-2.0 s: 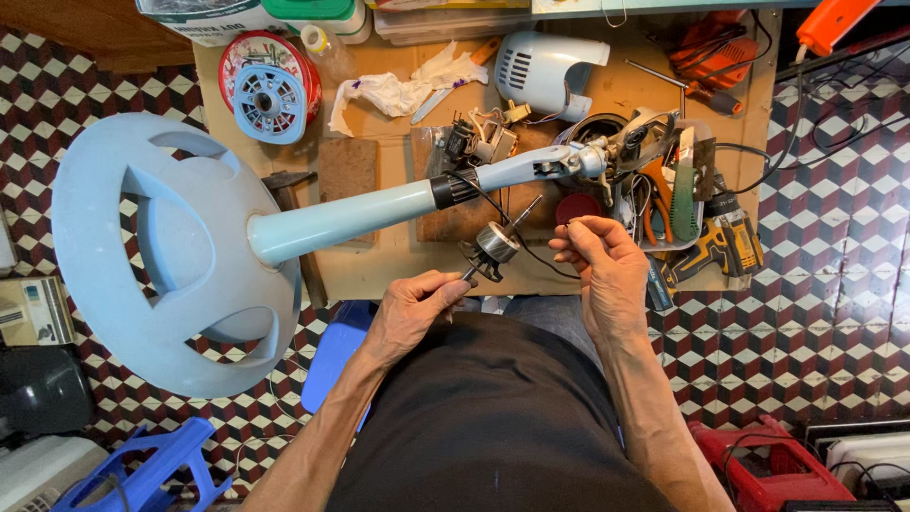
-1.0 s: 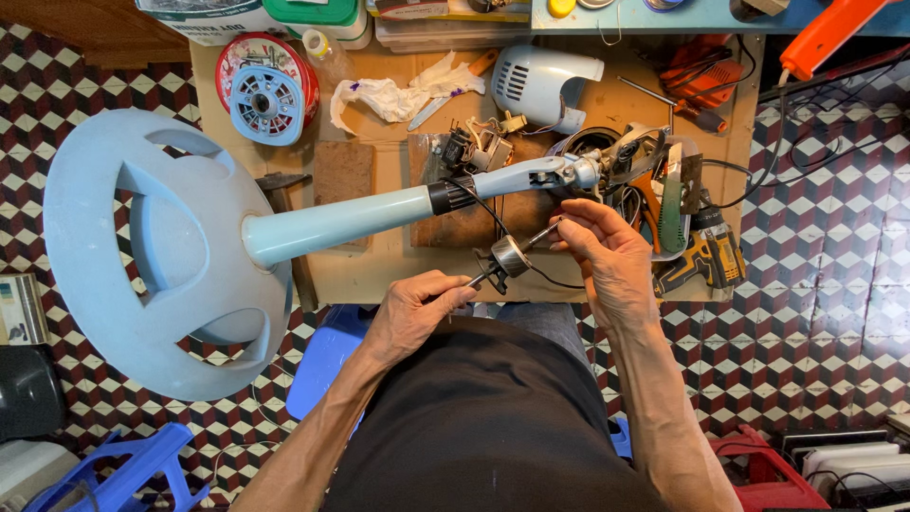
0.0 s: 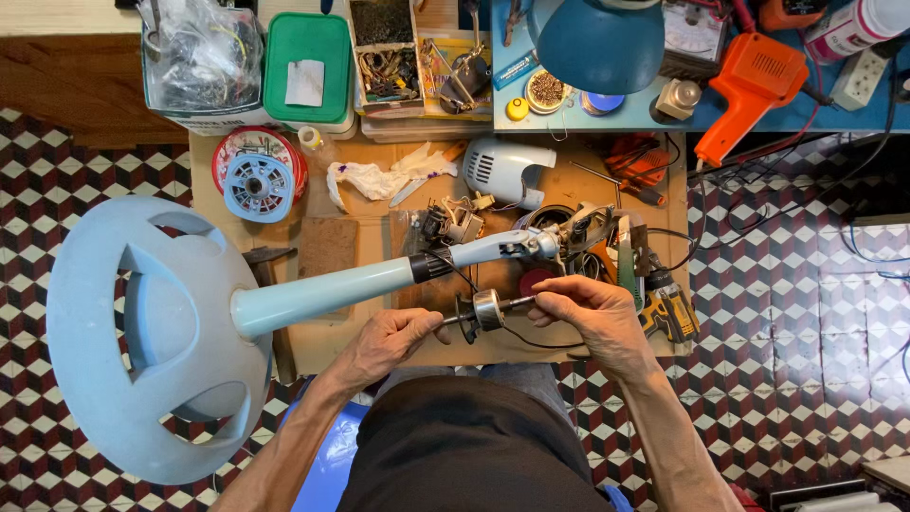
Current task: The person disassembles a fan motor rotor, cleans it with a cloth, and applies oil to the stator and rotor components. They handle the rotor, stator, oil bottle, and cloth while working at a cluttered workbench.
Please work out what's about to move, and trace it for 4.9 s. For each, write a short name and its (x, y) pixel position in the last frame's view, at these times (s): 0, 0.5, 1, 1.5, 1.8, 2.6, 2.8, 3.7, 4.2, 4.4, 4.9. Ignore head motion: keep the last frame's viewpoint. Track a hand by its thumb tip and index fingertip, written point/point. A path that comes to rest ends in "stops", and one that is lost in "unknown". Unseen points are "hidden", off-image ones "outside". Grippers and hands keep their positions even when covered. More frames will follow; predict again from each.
metal fan rotor with shaft: (486, 310) (510, 304) (551, 338) (599, 270) (610, 229) (610, 175) (605, 166) (593, 157) (586, 155) stops
left hand: (435, 318)/(441, 345) (456, 302)/(458, 307) (506, 325)/(498, 347) (558, 270)/(562, 255) (569, 203)/(583, 189) (581, 170)/(581, 149) (574, 164)/(572, 146) (558, 159)/(556, 136) (554, 160)/(550, 133) (552, 156)/(548, 133) (540, 145)/(546, 133)
right hand: (546, 300)/(536, 289) (577, 307)/(563, 295) (613, 358)/(606, 345) (638, 275)/(629, 268) (638, 246)/(631, 240) (652, 188)/(644, 184) (650, 178)/(644, 174) (643, 162)/(637, 157) (641, 165)/(636, 158) (640, 164)/(633, 159) (635, 163)/(628, 157)

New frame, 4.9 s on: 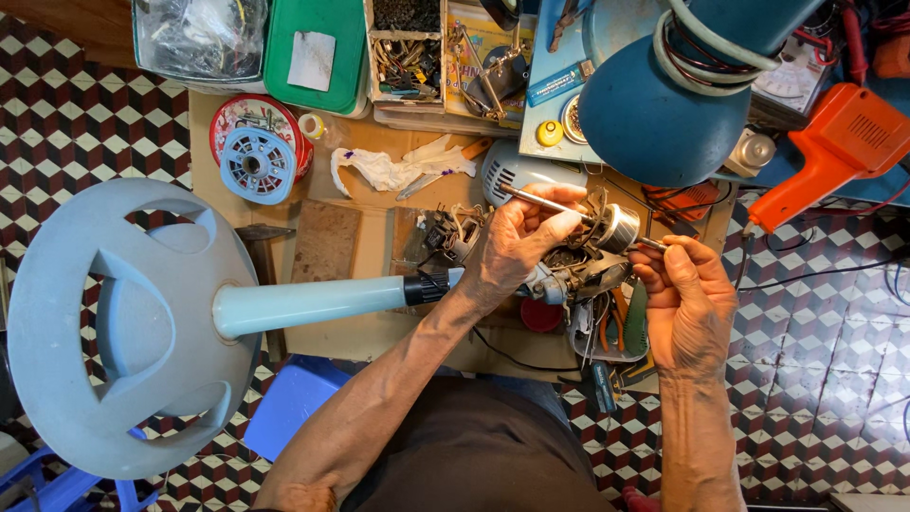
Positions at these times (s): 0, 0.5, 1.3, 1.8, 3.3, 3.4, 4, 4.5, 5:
metal fan rotor with shaft: (616, 229) (598, 225) (592, 241) (604, 244) (610, 268) (610, 267) (604, 259) (614, 228) (615, 226)
left hand: (570, 218)/(582, 196) (532, 190)/(560, 193) (527, 201)/(542, 209) (545, 203)/(561, 210) (577, 270)/(580, 245) (578, 270)/(583, 247) (570, 257)/(576, 239) (578, 225)/(578, 210) (572, 226)/(577, 202)
right hand: (678, 252)/(671, 240) (655, 245)/(649, 233) (642, 282)/(650, 263) (649, 273)/(650, 253) (587, 297)/(615, 247) (588, 298)/(616, 245) (589, 286)/(616, 236) (594, 251)/(628, 199) (597, 252)/(628, 198)

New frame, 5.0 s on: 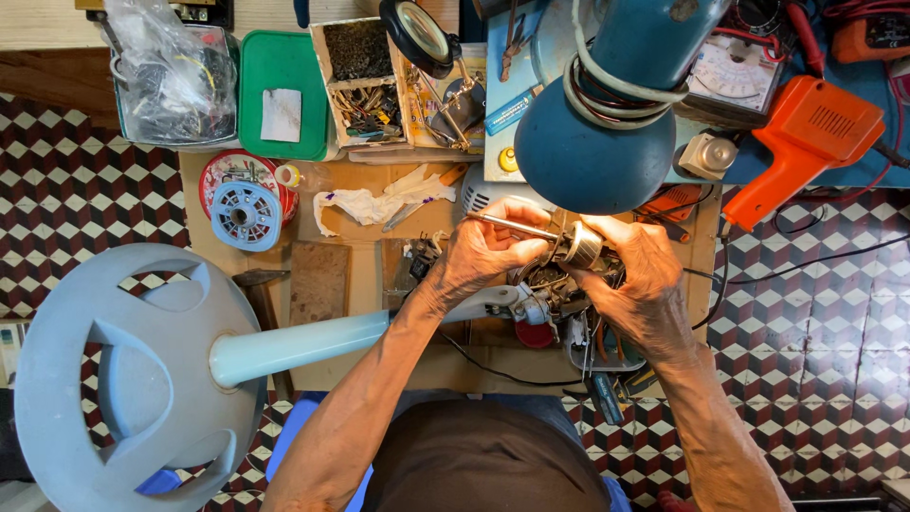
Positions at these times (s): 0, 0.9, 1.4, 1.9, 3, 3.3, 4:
metal fan rotor with shaft: (582, 245) (579, 250) (589, 255) (592, 265) (610, 276) (609, 280) (614, 298)
left hand: (540, 248)/(544, 222) (535, 248)/(536, 234) (515, 240)/(519, 225) (514, 254)/(517, 236) (490, 239)/(499, 227) (500, 248)/(511, 233) (499, 252)/(499, 240)
right hand: (568, 271)/(587, 218) (580, 274)/(586, 224) (578, 285)/(595, 230) (579, 296)/(591, 241) (593, 305)/(614, 256) (594, 312)/(613, 262) (605, 324)/(606, 283)

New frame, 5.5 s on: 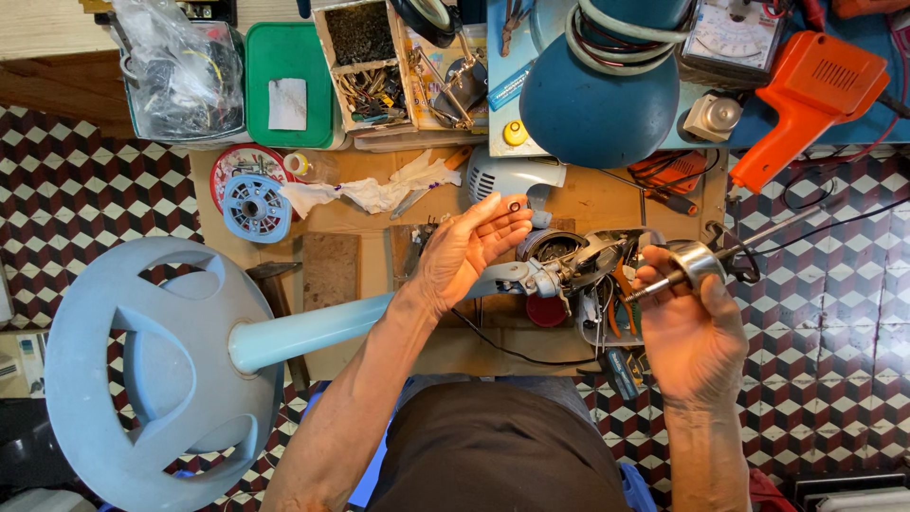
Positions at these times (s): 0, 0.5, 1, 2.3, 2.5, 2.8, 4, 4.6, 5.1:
metal fan rotor with shaft: (695, 265) (666, 237) (647, 230) (653, 238) (637, 239) (618, 241) (615, 236) (615, 233) (596, 232)
left hand: (490, 198)/(517, 201) (510, 210)/(523, 211) (579, 257)/(581, 227) (536, 240)/(540, 231) (534, 232)/(540, 223) (537, 226)/(540, 219) (542, 224)/(545, 220) (551, 230)/(548, 223) (528, 222)/(538, 222)
right hand: (711, 284)/(688, 257) (670, 237)/(663, 220) (651, 231)/(643, 216) (652, 239)/(646, 221) (633, 250)/(651, 221) (609, 250)/(636, 222) (601, 247)/(634, 218) (615, 239)/(613, 222) (609, 232)/(591, 217)

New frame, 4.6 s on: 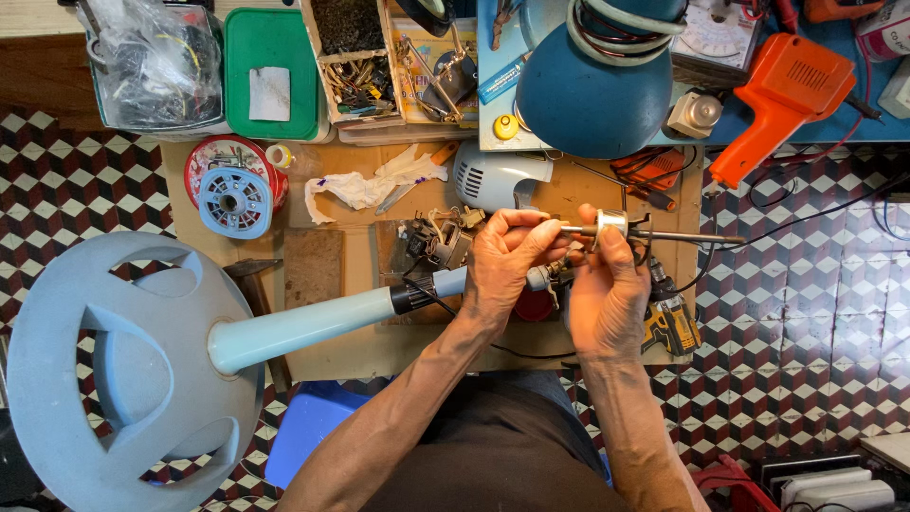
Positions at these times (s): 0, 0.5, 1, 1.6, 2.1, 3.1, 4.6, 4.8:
metal fan rotor with shaft: (611, 229) (592, 229) (586, 226) (581, 218) (584, 216) (565, 223) (552, 230) (549, 231)
left hand: (548, 227)/(544, 219) (526, 219)/(535, 218) (501, 214)/(511, 213) (519, 237)/(525, 222) (531, 235)/(533, 220) (521, 242)/(523, 225) (517, 242)/(520, 238) (514, 242)/(517, 239)
right hand: (612, 235)/(609, 219) (605, 229)/(587, 214) (599, 226)/(583, 217) (587, 220)/(578, 203) (590, 223)/(581, 207) (574, 227)/(560, 212) (559, 235)/(547, 217) (555, 236)/(545, 218)

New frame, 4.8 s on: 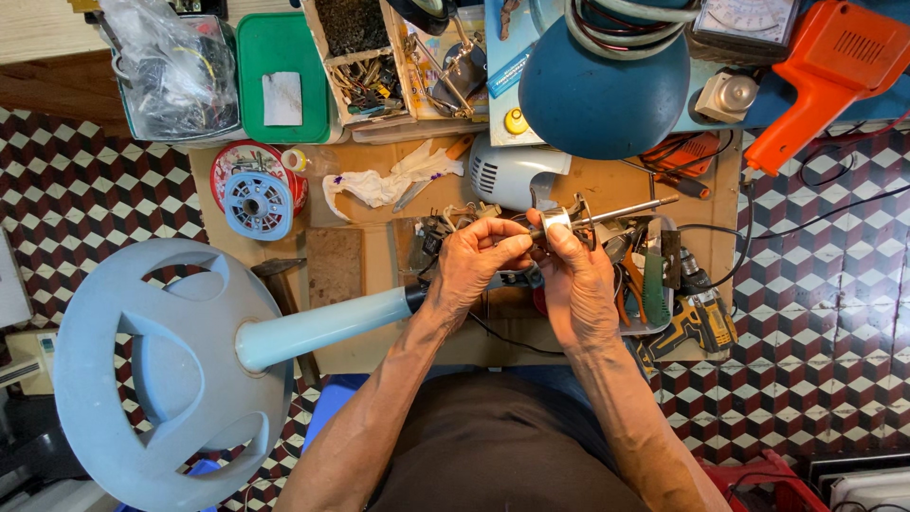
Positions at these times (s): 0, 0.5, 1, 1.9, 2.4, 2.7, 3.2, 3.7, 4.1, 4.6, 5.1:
metal fan rotor with shaft: (556, 226) (572, 219) (559, 256) (543, 302) (542, 302) (547, 303) (540, 324) (536, 356) (499, 362) (430, 386) (431, 386)
small dark washer: hidden (493, 237) (497, 229) (504, 215) (500, 218) hidden hidden hidden hidden hidden hidden
left hand: (521, 239)/(525, 236) (466, 208)/(504, 218) (489, 234)/(502, 216) (492, 218)/(497, 213) (489, 224)/(492, 219) (485, 220)/(486, 218) (472, 239)/(485, 236) (477, 270)/(491, 261) (445, 272)/(453, 262) (372, 306)/(387, 301) (371, 324)/(379, 320)
right hand: (561, 232)/(552, 213) (578, 219)/(564, 207) (561, 258)/(557, 240) (528, 321)/(546, 297) (525, 322)/(546, 306) (524, 324)/(553, 294) (535, 342)/(539, 326) (513, 374)/(551, 342) (478, 381)/(514, 362) (423, 397)/(422, 393) (415, 404)/(443, 376)

